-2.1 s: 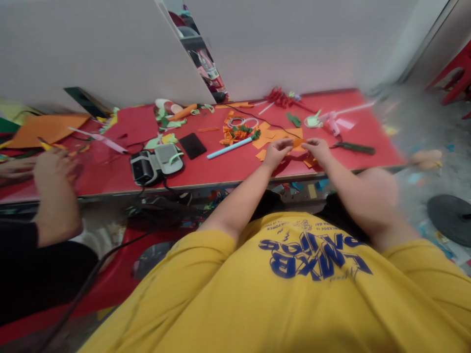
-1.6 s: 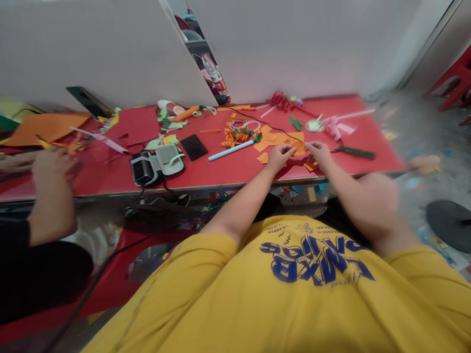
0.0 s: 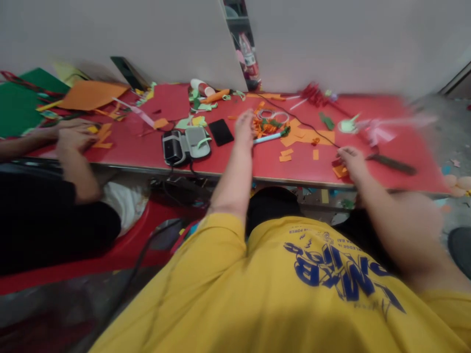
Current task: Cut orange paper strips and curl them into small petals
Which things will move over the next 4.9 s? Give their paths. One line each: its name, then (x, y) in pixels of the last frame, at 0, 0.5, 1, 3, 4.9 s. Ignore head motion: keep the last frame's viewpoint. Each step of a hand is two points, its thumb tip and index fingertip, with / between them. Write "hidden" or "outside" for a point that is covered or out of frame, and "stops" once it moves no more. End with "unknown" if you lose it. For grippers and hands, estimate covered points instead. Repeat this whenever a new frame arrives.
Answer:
folded orange paper piece: (341, 171) (341, 171) (338, 171) hidden (137, 144)
left hand: (263, 115)/(261, 117) (290, 147)/(289, 145) (288, 142)/(287, 144) (226, 101)/(230, 112) (318, 157)/(315, 154)
right hand: (333, 149)/(338, 154) (339, 150)/(341, 152) (338, 179)/(342, 167) (339, 157)/(341, 158) unknown

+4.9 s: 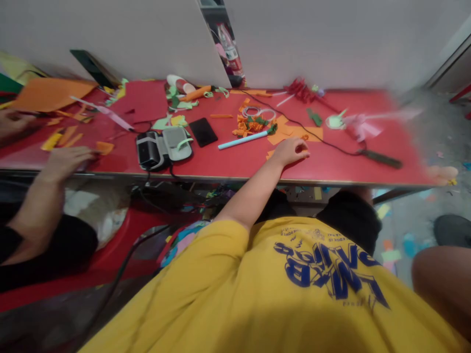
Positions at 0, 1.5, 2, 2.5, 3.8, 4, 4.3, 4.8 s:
small orange paper strip: (305, 154) (305, 154) (305, 154) (305, 154) (313, 147) (314, 146) (316, 146) (313, 164)
left hand: (309, 155)/(306, 151) (308, 151)/(307, 150) (306, 152)/(306, 150) (307, 159)/(307, 152) (311, 145)/(310, 146) (311, 145)/(309, 149) (311, 148)/(311, 148) (309, 157)/(308, 157)

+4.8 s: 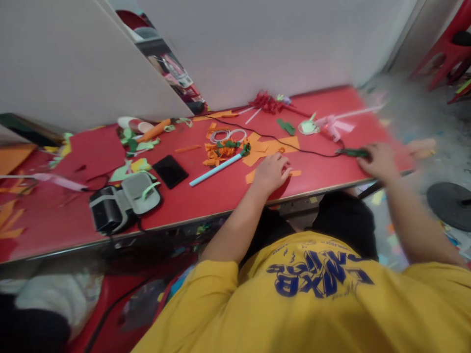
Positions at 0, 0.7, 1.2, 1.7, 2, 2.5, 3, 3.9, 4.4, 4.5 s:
green utility knife: (358, 153) (362, 151) (320, 164) (315, 164) (316, 165) (335, 153) stops
left hand: (291, 166)/(290, 166) (303, 200)/(303, 178) (295, 209)/(301, 180) (292, 210)/(302, 182) (292, 211)/(303, 182) (291, 209)/(301, 184) (284, 175)/(282, 174) (258, 156)/(252, 161) (69, 170)/(68, 202) (85, 181)/(94, 189)
right hand: (357, 157)/(360, 148) (357, 158)/(363, 150) (322, 169)/(320, 165) (321, 169)/(319, 165) (322, 169)/(319, 167) (336, 159)/(337, 153) (333, 160)/(332, 154) (335, 159)/(336, 154) stops

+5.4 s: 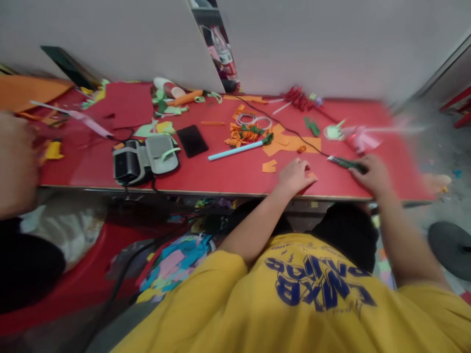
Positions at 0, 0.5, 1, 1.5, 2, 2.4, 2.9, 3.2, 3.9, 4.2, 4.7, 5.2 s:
green utility knife: (348, 164) (354, 169) (360, 177) stops
curled orange paper petal: (302, 149) (302, 149) (302, 149) (303, 150) (299, 152) (296, 153) (295, 151) (298, 150) (297, 151) (297, 151) (298, 154) (302, 159)
left hand: (316, 179)/(310, 172) (310, 174)/(311, 169) (303, 165)/(303, 161) (275, 168)/(274, 163) (277, 162)/(278, 158) (294, 158)/(296, 149) (291, 156)/(293, 149) (296, 153)/(294, 151) (299, 158)/(292, 141) (300, 159)/(294, 145) (300, 156)/(293, 149) (302, 162)/(298, 154)
right hand: (350, 169)/(352, 166) (349, 169)/(349, 165) (324, 173)/(323, 169) (304, 155)/(300, 153) (300, 155)/(295, 154) (298, 157)/(292, 154) (296, 155)/(296, 138) (296, 153)/(297, 149) (296, 152)/(299, 149) (297, 151)/(298, 148) (297, 153)/(302, 149) (299, 160)/(304, 157)

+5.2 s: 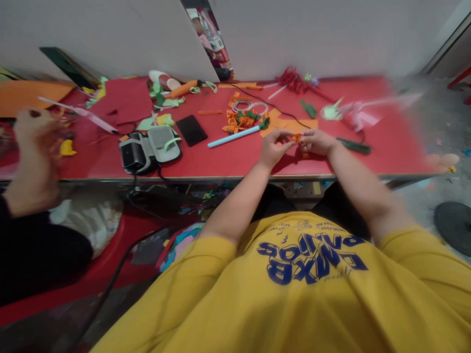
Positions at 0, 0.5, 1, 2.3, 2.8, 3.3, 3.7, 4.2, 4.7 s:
green utility knife: (352, 146) (352, 146) (352, 146) (352, 146) (352, 146) (341, 141) (340, 140) (343, 142) (332, 139)
wide orange paper strip: (296, 126) (296, 126) (296, 126) (296, 126) (296, 126) (289, 118) (285, 113) (269, 51) (299, 32)
curled orange paper petal: (297, 138) (298, 140) (298, 136) (297, 140) (312, 103) stops
right hand: (295, 141)/(300, 139) (296, 142)/(298, 139) (296, 140)/(300, 136) (298, 138)/(299, 137) (314, 112)/(317, 102) (345, 150)/(347, 144) (346, 151)/(348, 148) (345, 150)/(347, 146) (304, 117)/(306, 115)

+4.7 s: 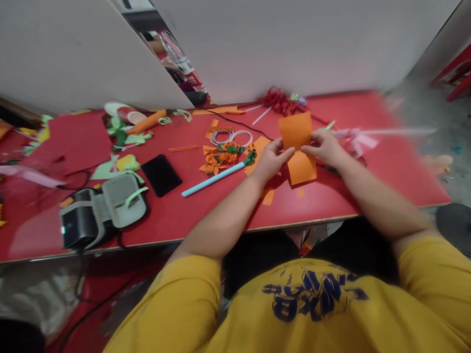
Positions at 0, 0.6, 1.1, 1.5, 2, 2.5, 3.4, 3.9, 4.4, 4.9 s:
wide orange paper strip: (298, 145) (294, 134) (285, 134) (286, 132) (287, 133) (287, 137) (288, 154) (288, 155) (286, 147) (288, 149)
left hand: (295, 148)/(294, 140) (295, 147)/(296, 141) (296, 145)/(298, 141) (295, 145)/(298, 143) (282, 137)/(285, 131) (294, 145)/(290, 146) (300, 153)/(303, 151) (296, 148)/(299, 157) (297, 146)/(297, 150) (298, 147)/(296, 150)
right hand: (298, 148)/(300, 143) (306, 145)/(303, 132) (297, 156)/(304, 146) (297, 157)/(301, 146) (299, 148)/(304, 135) unknown

